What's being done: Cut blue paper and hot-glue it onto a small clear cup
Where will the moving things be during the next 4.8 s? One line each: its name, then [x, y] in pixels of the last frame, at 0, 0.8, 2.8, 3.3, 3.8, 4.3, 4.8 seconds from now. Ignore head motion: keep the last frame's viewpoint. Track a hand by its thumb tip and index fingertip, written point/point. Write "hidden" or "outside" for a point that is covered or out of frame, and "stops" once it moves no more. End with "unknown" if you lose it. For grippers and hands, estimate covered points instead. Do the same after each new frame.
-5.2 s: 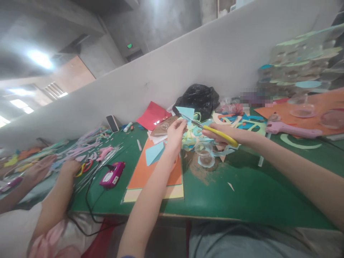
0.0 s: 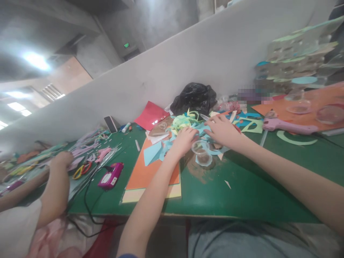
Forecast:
light blue paper piece: [200, 130] [197, 119] hidden hidden hidden hidden hidden
pink hot glue gun: [286, 126] [286, 126] [275, 126] [268, 131] [260, 137] [249, 145] [250, 143]
left hand: [197, 138]/[198, 136] [195, 129]/[189, 122] [184, 131]/[188, 122] stops
right hand: [206, 130]/[204, 128] [206, 118]/[201, 121] [282, 128]/[282, 124] unknown

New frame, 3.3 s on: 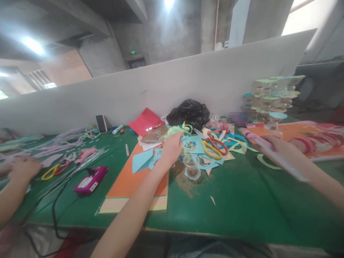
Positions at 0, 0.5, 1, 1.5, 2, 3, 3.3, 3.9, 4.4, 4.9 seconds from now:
pink hot glue gun: [252, 153] [245, 158] [235, 164] [236, 162] [236, 162] [236, 162] [237, 163] [226, 151] [219, 149] [219, 148]

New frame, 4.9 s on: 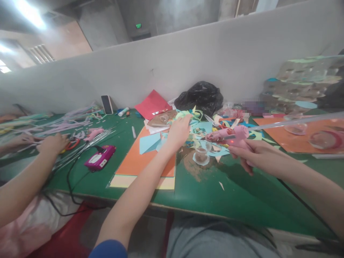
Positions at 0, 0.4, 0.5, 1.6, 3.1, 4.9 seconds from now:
pink hot glue gun: [231, 135] [232, 135] [231, 135] [228, 142] hidden hidden
left hand: [186, 126]/[191, 118] [186, 126]/[192, 118] [186, 126]/[192, 118] [186, 125]/[192, 118] [186, 125]/[192, 118] [187, 119]/[187, 116]
right hand: [224, 147]/[240, 159] [224, 147]/[243, 161] [224, 146]/[244, 160] [221, 155]/[242, 174] unknown

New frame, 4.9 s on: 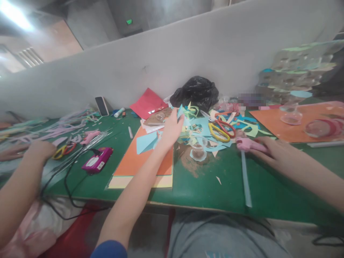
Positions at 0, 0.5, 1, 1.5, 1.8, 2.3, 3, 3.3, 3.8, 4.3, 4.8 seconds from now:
light blue paper piece: [181, 113] [181, 110] [192, 112] [193, 113] [197, 117] [204, 121] [201, 133] [200, 138] [197, 140] stops
left hand: [182, 116]/[182, 113] [185, 111]/[183, 110] [201, 114]/[199, 117] [198, 119]/[198, 117] [201, 121]/[198, 122] [196, 118]/[192, 125] [193, 120]/[186, 130] [193, 130]/[182, 138] [191, 132]/[180, 139] [191, 133]/[182, 141] [197, 121]/[197, 126]

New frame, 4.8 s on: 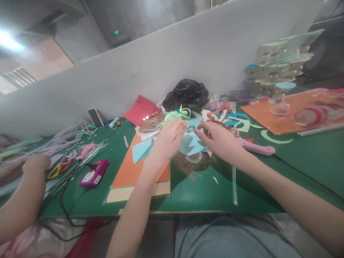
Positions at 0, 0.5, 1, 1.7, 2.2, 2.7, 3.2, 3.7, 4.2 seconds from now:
light blue paper piece: [191, 144] [196, 143] [197, 143] [198, 142] [198, 142] [198, 143] [198, 142] [196, 140] [195, 141]
left hand: [186, 125]/[188, 129] [205, 162]/[198, 141] [203, 160]/[200, 140] [200, 157]/[201, 142] [199, 157]/[201, 142] [196, 155]/[199, 141] [194, 155]/[199, 142] [192, 155]/[198, 142] [190, 155]/[197, 141]
right hand: [195, 130]/[198, 134] [201, 124]/[202, 132] [205, 122]/[205, 132] [204, 123]/[203, 132] [202, 124]/[202, 131] [202, 124]/[201, 132] [201, 124]/[200, 131] [199, 125]/[198, 133] [196, 130]/[195, 135]

